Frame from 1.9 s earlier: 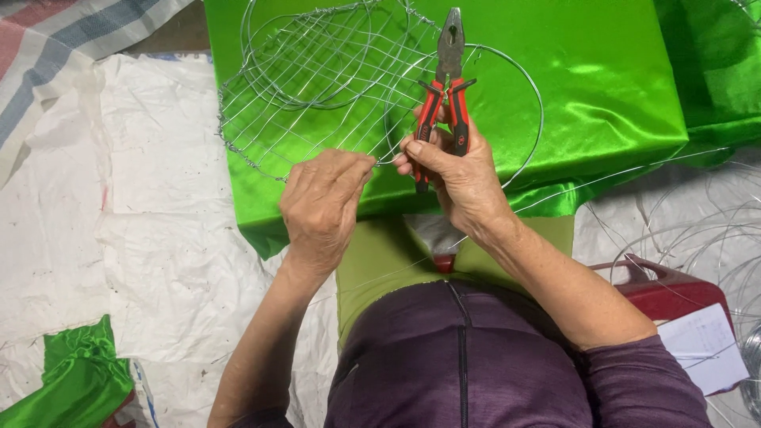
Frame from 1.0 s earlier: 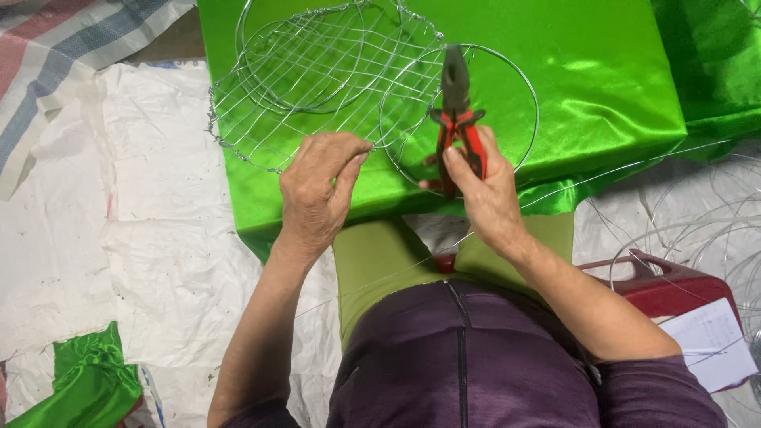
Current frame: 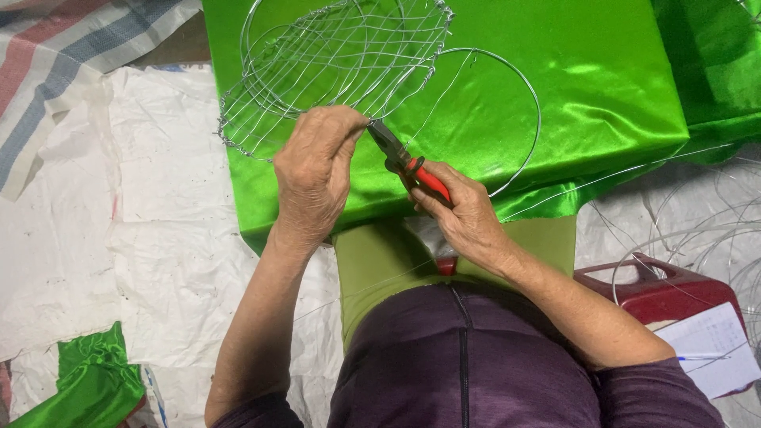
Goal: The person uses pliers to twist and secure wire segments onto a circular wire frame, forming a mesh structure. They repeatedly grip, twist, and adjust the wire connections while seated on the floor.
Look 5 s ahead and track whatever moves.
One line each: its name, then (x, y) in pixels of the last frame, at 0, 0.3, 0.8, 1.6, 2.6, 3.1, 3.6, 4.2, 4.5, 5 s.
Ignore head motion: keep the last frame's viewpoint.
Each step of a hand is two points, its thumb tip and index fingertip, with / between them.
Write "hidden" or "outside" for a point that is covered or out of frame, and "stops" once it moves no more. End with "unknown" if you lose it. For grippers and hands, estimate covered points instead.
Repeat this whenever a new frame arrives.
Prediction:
red and black pliers: (407, 166) (410, 166) (423, 165) (488, 178) (446, 159) (457, 166) (442, 169) (457, 171) (465, 166) (468, 165)
round wire mesh frame: (333, 71) (341, 65) (351, 64) (378, 80) (357, 73) (364, 79) (364, 77) (365, 78) (366, 68) (370, 67)
left hand: (358, 124)/(369, 120) (365, 122)/(376, 121) (385, 120)/(390, 115) (447, 140)/(439, 144) (401, 127)/(410, 115) (406, 132)/(417, 118) (407, 130)/(413, 118) (415, 140)/(423, 128) (411, 104)/(404, 93) (430, 72)/(432, 2)
right hand: (415, 192)/(409, 169) (420, 194)/(417, 167) (421, 195)/(419, 169) (488, 197)/(479, 195) (451, 184)/(433, 164) (459, 187)/(440, 161) (447, 196)/(440, 164) (456, 192)/(445, 171) (464, 187)/(450, 165) (471, 182)/(453, 168)

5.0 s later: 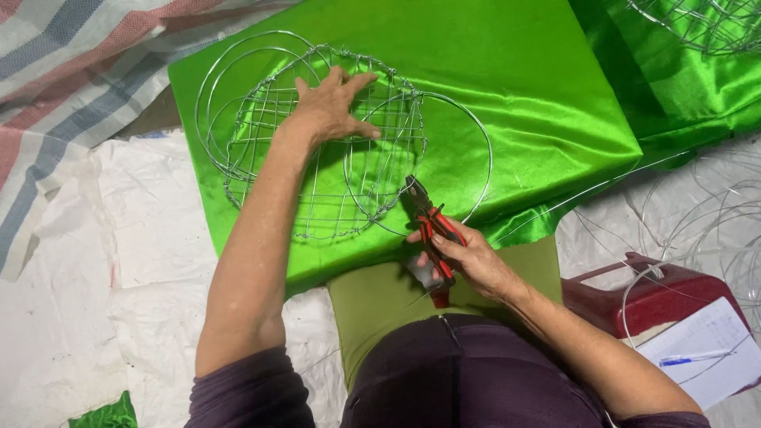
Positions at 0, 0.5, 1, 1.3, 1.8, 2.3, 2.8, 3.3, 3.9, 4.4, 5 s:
red and black pliers: (429, 220) (440, 204) (464, 214) (472, 169) (389, 182) (389, 186) (445, 281) (370, 320) (364, 324) (355, 309) (332, 250)
round wire mesh frame: (323, 143) (268, 102) (191, 195) (235, 239) (286, 264) (292, 306) (273, 312) (283, 318) (279, 323) (288, 303) (295, 271)
left hand: (382, 137)/(375, 72) (324, 58)/outside (191, 161)/(73, 106) (196, 203)/(111, 173) (183, 241)/(108, 221) (232, 272)/(240, 244) (193, 277)/(203, 271) (212, 297)/(218, 296) (219, 300)/(221, 299) (221, 308)/(227, 304) (213, 308)/(225, 289)
right hand: (433, 239)/(416, 223) (445, 230)/(423, 207) (457, 251)/(442, 225) (408, 249)/(442, 177) (379, 243)/(378, 192) (381, 229)/(376, 182) (448, 331)/(419, 278) (399, 365)/(369, 338) (391, 372)/(352, 326) (369, 357)/(355, 325) (338, 271)/(332, 247)

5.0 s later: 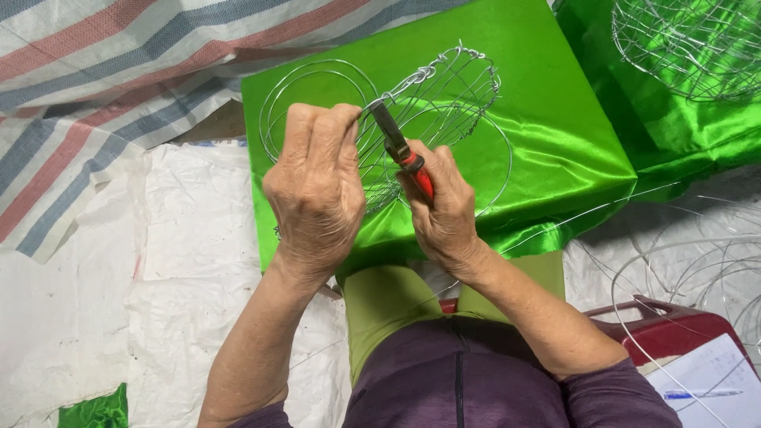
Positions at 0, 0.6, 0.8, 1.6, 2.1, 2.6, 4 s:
red and black pliers: (403, 153) (469, 98) (448, 81) (423, 158) (396, 189) (401, 187) (395, 160)
round wire mesh frame: (386, 140) (375, 145) (374, 140) (378, 145) (379, 138) (381, 139) (392, 87)
left hand: (349, 120)/(357, 110) (338, 124)/(346, 117) (345, 126)/(352, 120) (331, 125)/(334, 130) (330, 132)/(336, 139) (333, 137)/(337, 145) (360, 124)/(359, 108)
right hand: (402, 177)/(406, 146) (422, 138)/(444, 99) (408, 113)/(425, 79) (424, 191)/(410, 178) (410, 218)/(382, 209) (418, 233)/(383, 198) (384, 197)/(382, 197)

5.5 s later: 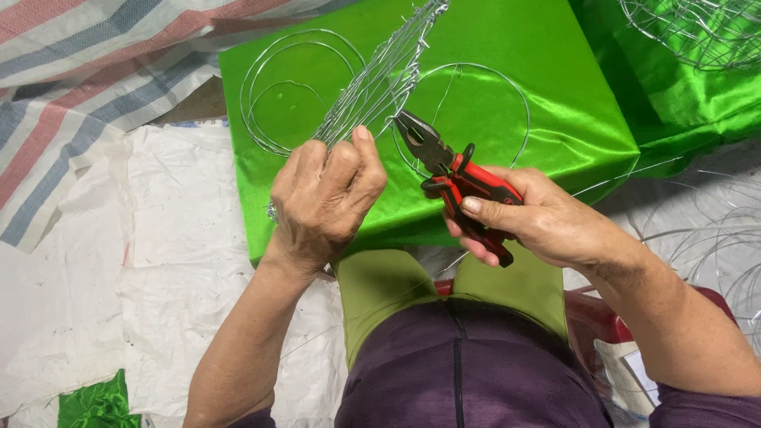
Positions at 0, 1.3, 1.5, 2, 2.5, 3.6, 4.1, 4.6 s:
red and black pliers: (451, 176) (527, 252) (520, 262) (515, 276) (511, 270) (433, 230) (416, 226) (392, 210)
round wire mesh frame: (363, 101) (392, 172) (394, 177) (392, 181) (402, 175) (369, 125) stops
left hand: (361, 134)/(367, 138) (428, 218)/(433, 238) (435, 230)/(439, 250) (444, 259)/(443, 276) (441, 250)/(435, 269) (357, 180)/(361, 198) (356, 185)/(364, 194) (356, 183)/(360, 172)
right hand: (458, 206)/(452, 226) (551, 283)/(537, 303) (543, 289)/(544, 308) (538, 295)/(543, 310) (541, 290)/(517, 266) (443, 258)/(410, 243) (430, 251)/(408, 244) (378, 246)/(374, 217)

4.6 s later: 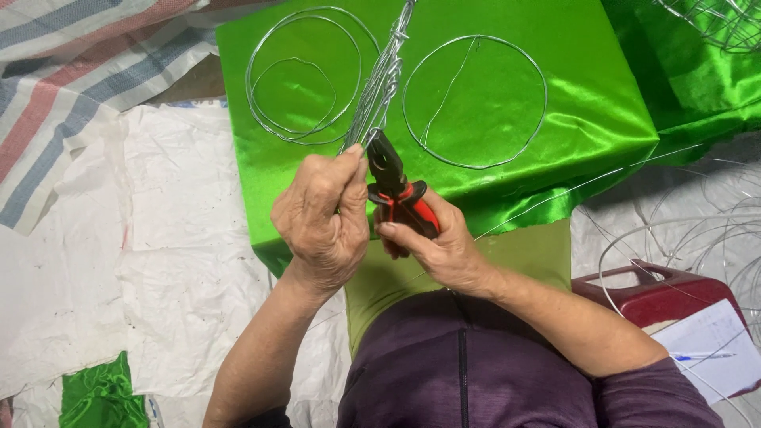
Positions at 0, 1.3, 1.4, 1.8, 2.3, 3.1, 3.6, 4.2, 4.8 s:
red and black pliers: (396, 193) (418, 114) (423, 95) (395, 69) (367, 117) (391, 124) (361, 143) (319, 135) (412, 168)
round wire mesh frame: (372, 101) (338, 82) (341, 82) (342, 96) (362, 90) (371, 95) (361, 94) (349, 103) (344, 96)
left hand: (360, 164)/(365, 152) (314, 138)/(308, 134) (322, 140)/(316, 133) (328, 138)/(326, 140) (334, 138)/(329, 130) (351, 131)/(354, 142) (342, 155)/(334, 163) (319, 167)/(305, 156) (345, 98)/(348, 102)
right hand: (382, 230)/(378, 200) (401, 157)/(403, 129) (388, 140)/(397, 101) (356, 109)/(375, 35) (369, 124)/(367, 80) (389, 128)/(386, 92) (374, 145)/(370, 105) (371, 106)/(340, 106) (417, 198)/(408, 200)

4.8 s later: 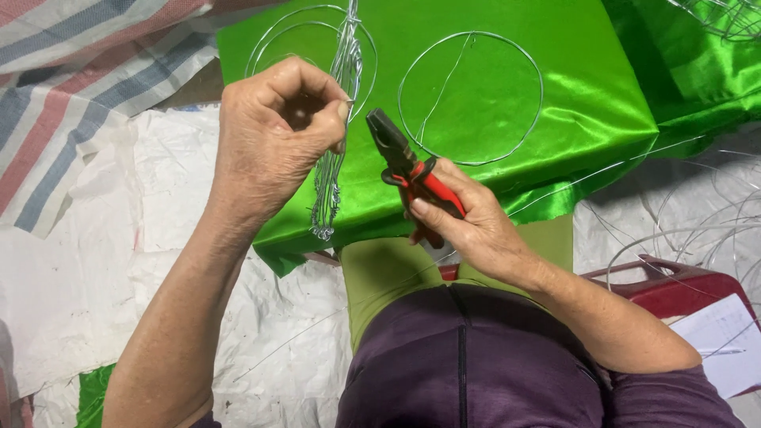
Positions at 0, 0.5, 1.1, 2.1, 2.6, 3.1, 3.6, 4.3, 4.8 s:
red and black pliers: (410, 175) (448, 99) (448, 88) (485, 182) (516, 243) (505, 250) (502, 248) (479, 266) (472, 266)
round wire mesh frame: (339, 107) (365, 102) (359, 99) (379, 109) (390, 162) (382, 166) (377, 163) (358, 162) (360, 170)
left hand: (340, 108)/(343, 113) (379, 116)/(386, 119) (388, 122)/(396, 125) (413, 171)/(416, 177) (450, 226)/(452, 230) (453, 237)/(452, 244) (443, 275)/(445, 286) (410, 251)/(411, 231) (415, 256)/(410, 236)
right hand: (416, 206)/(407, 207) (385, 164)/(411, 111) (399, 140)/(411, 104) (501, 220)/(487, 221) (537, 266)/(563, 296) (517, 267)/(552, 297) (516, 263)/(511, 265) (493, 277)/(486, 285) (484, 279)/(478, 281)

